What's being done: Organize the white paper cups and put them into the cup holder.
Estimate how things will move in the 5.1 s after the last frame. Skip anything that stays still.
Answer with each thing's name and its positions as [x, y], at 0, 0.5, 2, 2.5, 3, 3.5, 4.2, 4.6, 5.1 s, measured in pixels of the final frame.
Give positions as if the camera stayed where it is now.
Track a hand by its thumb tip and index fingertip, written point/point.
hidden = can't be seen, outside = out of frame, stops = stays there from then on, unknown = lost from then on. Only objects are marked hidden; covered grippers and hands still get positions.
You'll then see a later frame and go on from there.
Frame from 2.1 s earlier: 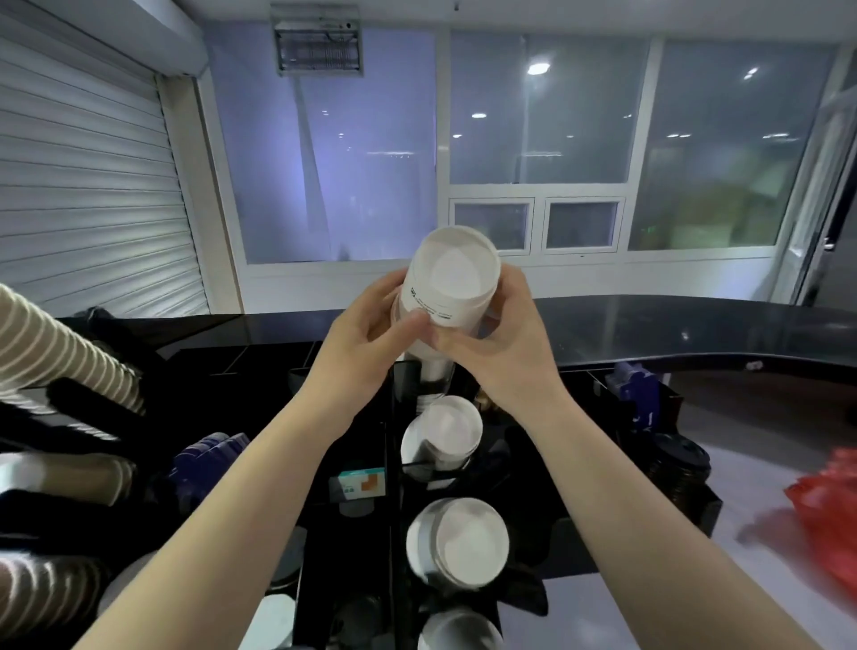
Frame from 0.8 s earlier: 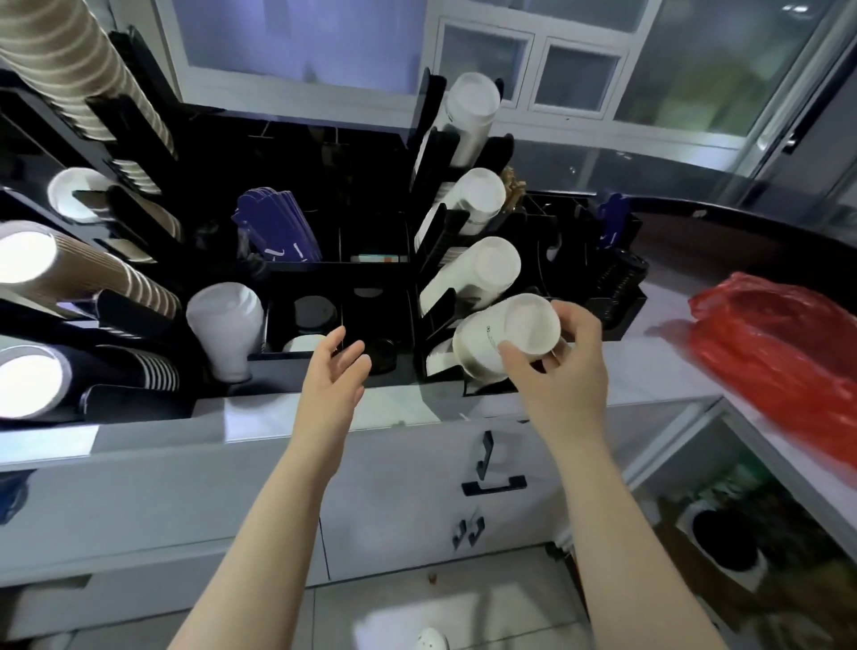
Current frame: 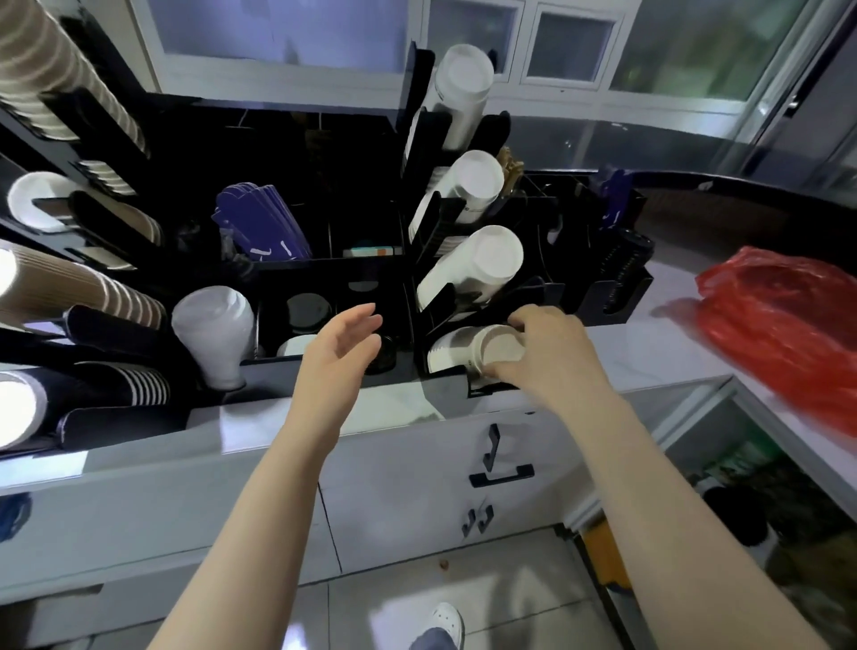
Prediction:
short stack of white paper cups: [495, 350] [476, 370] [476, 370] [476, 370] [476, 370] hidden hidden hidden hidden
short stack of white paper cups: [461, 80] [461, 80] [458, 83] [469, 50] [547, 72] [581, 323] [501, 347] [504, 357] [482, 354]
left hand: [373, 337]/[378, 302] [409, 179]/[408, 141] [421, 99]/[432, 113] [440, 82]/[443, 98] [481, 106]/[484, 83] [419, 279]/[433, 249] [362, 343]/[375, 317] [391, 372]/[404, 346] [379, 373]/[392, 343]
right hand: [485, 364]/[512, 321] [503, 170]/[507, 155] [443, 118]/[448, 110] [459, 90]/[464, 77] [545, 103]/[593, 13] [576, 346]/[625, 273] [486, 370]/[512, 310] [489, 385]/[509, 326] [487, 320]/[475, 300]

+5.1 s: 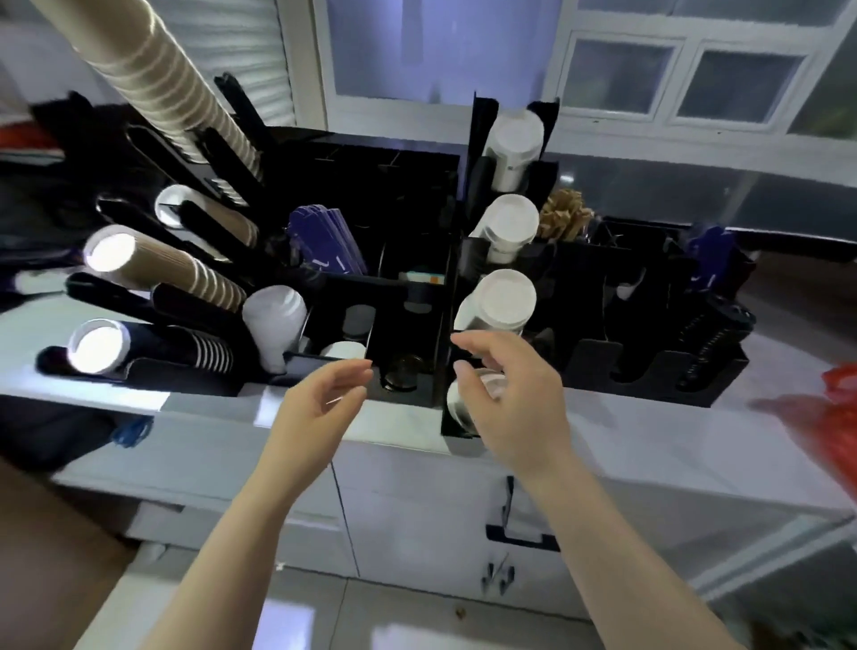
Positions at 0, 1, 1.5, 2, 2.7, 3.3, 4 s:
stack of brown paper cups: [110, 33] [110, 33] [110, 33] outside outside outside [46, 85]
left hand: [360, 388]/[374, 363] [51, 302]/[42, 269] [94, 170]/[85, 128] [153, 112]/[148, 71] [137, 96]/[147, 47] [91, 46]/outside [65, 165]/[45, 83]
right hand: [460, 362]/[452, 339] [233, 312]/[223, 295] [196, 165]/[187, 135] [127, 100]/[124, 29] [170, 109]/[190, 43] [24, 1]/outside [23, 138]/[89, 103]

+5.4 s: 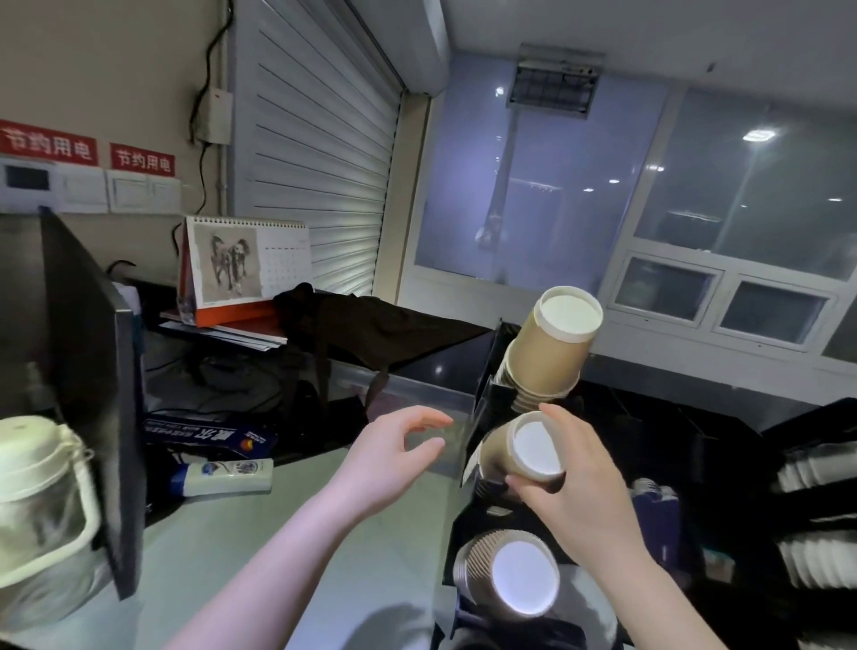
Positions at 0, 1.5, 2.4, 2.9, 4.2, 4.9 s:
stack of brown paper cups: [522, 452] [526, 453] [538, 425] [532, 444] [540, 447] [540, 447]
stack of white lids: [587, 606] [587, 606] [587, 606] [587, 606] [587, 606] [568, 619]
left hand: [439, 439]/[455, 420] [546, 372]/[541, 331] [544, 474]/[526, 413] [542, 487]/[548, 437] [617, 621]/[592, 515] [589, 623]/[572, 542]
right hand: [505, 480]/[533, 407] [524, 382]/[565, 342] [525, 470]/[565, 404] [520, 481]/[547, 432] [645, 647]/[632, 610] outside/[551, 572]

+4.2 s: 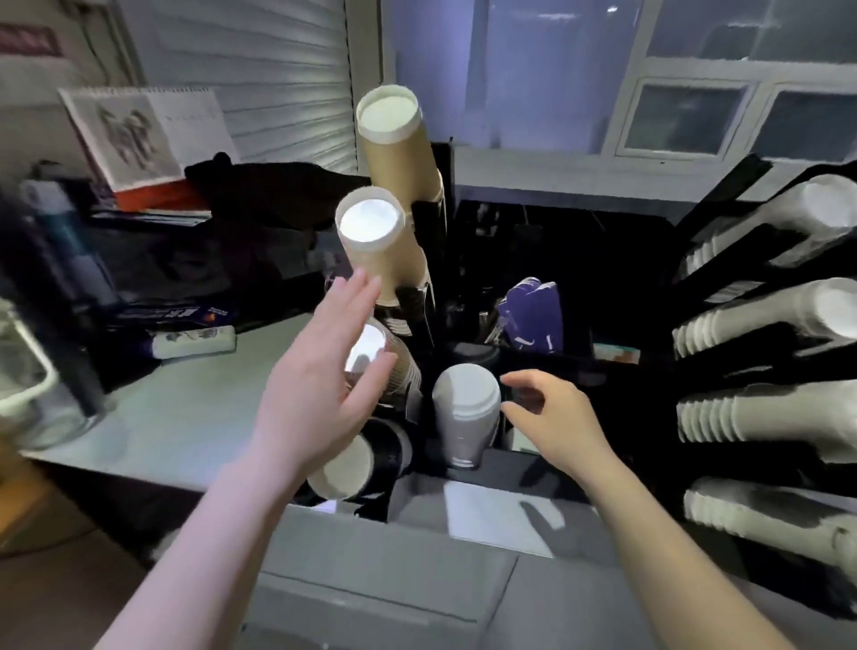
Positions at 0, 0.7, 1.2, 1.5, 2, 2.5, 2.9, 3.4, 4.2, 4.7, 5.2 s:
stack of white lids: [466, 398] [457, 402] [456, 402] [465, 395] [539, 395] [524, 409] [528, 431] [527, 429] hidden hidden hidden
stack of white lids: hidden hidden hidden hidden [469, 411] [469, 411] [469, 411] [469, 411] [486, 382] [533, 419] [546, 427]
left hand: [391, 352]/[380, 275] [433, 385]/[424, 327] [427, 389]/[424, 328] [430, 392]/[427, 326] [430, 397]/[430, 322] [497, 425]/[500, 366] [496, 467]/[484, 416] [487, 476]/[476, 409] [473, 480]/[447, 408] [486, 481]/[477, 415] [512, 484]/[500, 414]
right hand: [503, 406]/[497, 382] [458, 434]/[450, 372] [459, 444]/[449, 364] [456, 432]/[459, 354] [520, 425]/[549, 359] [509, 437]/[531, 366] [503, 447]/[542, 384] [515, 441]/[522, 416] [472, 407]/[486, 345] [512, 435]/[527, 394] [523, 485]/[524, 423]

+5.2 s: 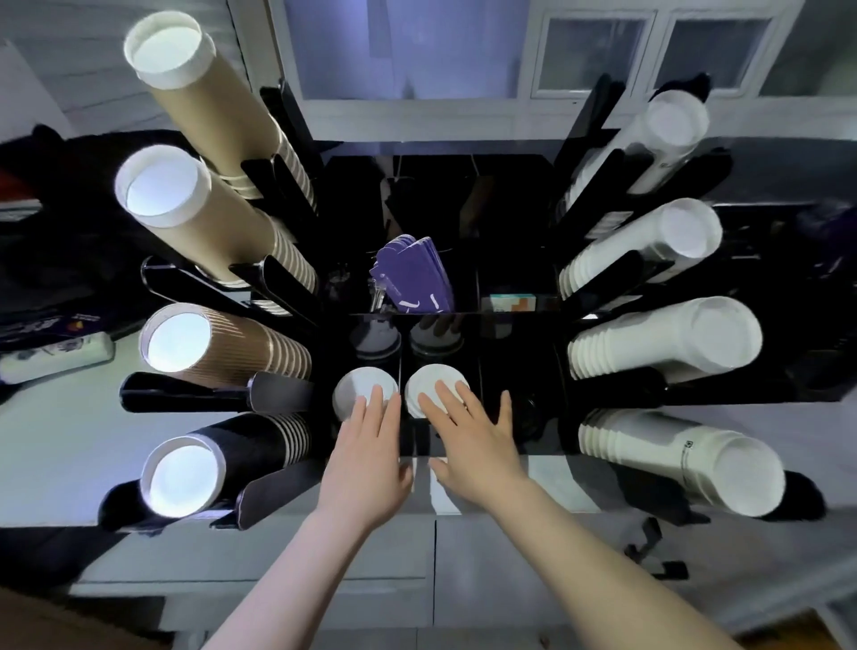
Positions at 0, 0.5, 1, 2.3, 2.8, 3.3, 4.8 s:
stack of black lids: hidden hidden outside outside [837, 299] outside [746, 348]
left hand: [410, 452]/[392, 383] [462, 438]/[453, 370] [619, 565]/[645, 520] [815, 343]/[788, 290] [785, 366]/[757, 298] [780, 366]/[755, 299] [761, 393]/[729, 329]
right hand: [427, 449]/[422, 387] [492, 435]/[497, 382] [654, 544]/[644, 508] outside [842, 324]/[828, 268] outside [761, 391]/[737, 346]

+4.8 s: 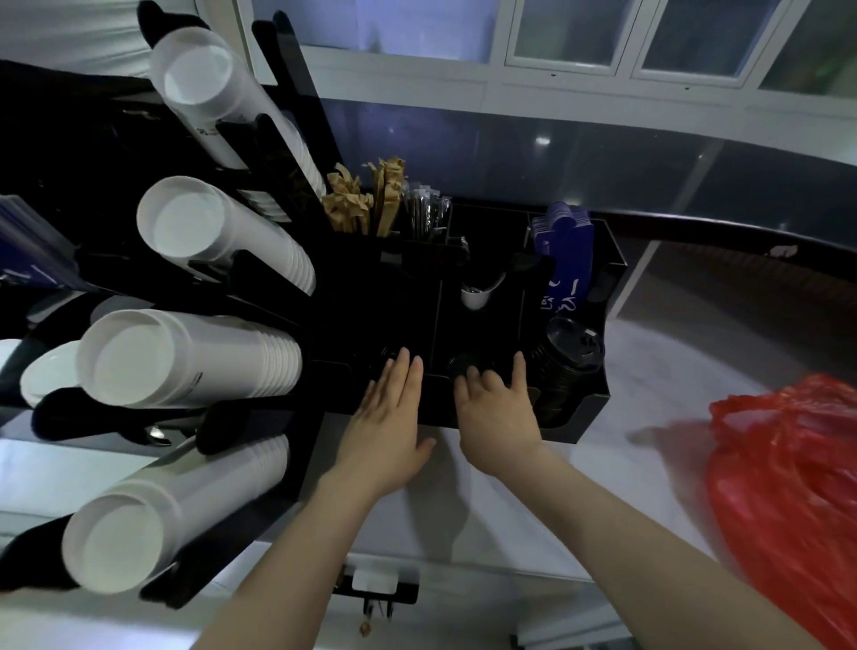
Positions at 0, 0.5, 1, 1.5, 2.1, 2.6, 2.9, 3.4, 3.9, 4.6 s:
stack of black lids: [569, 348] [569, 348] [583, 350] [599, 339] [573, 317] [396, 312] [416, 310] [480, 304] [411, 315] [391, 356]
single black lid: hidden hidden hidden hidden hidden [452, 476] [452, 476] [429, 452] [370, 417] [361, 422]
left hand: [436, 425]/[411, 347] [443, 423]/[425, 345] [451, 435]/[445, 357] [453, 437]/[445, 358] [448, 432]/[427, 354] [389, 439]/[348, 371] [425, 463]/[407, 407] [433, 479]/[428, 468] [385, 441]/[380, 449] [382, 453]/[365, 466]
right hand: [467, 421]/[460, 367] [494, 405]/[477, 367] [541, 374]/[558, 312] [554, 370]/[569, 311] [527, 347]/[553, 282] [379, 350]/[381, 283] [402, 347]/[406, 284] [458, 335]/[475, 274] [400, 354]/[401, 286] [384, 384]/[388, 340]

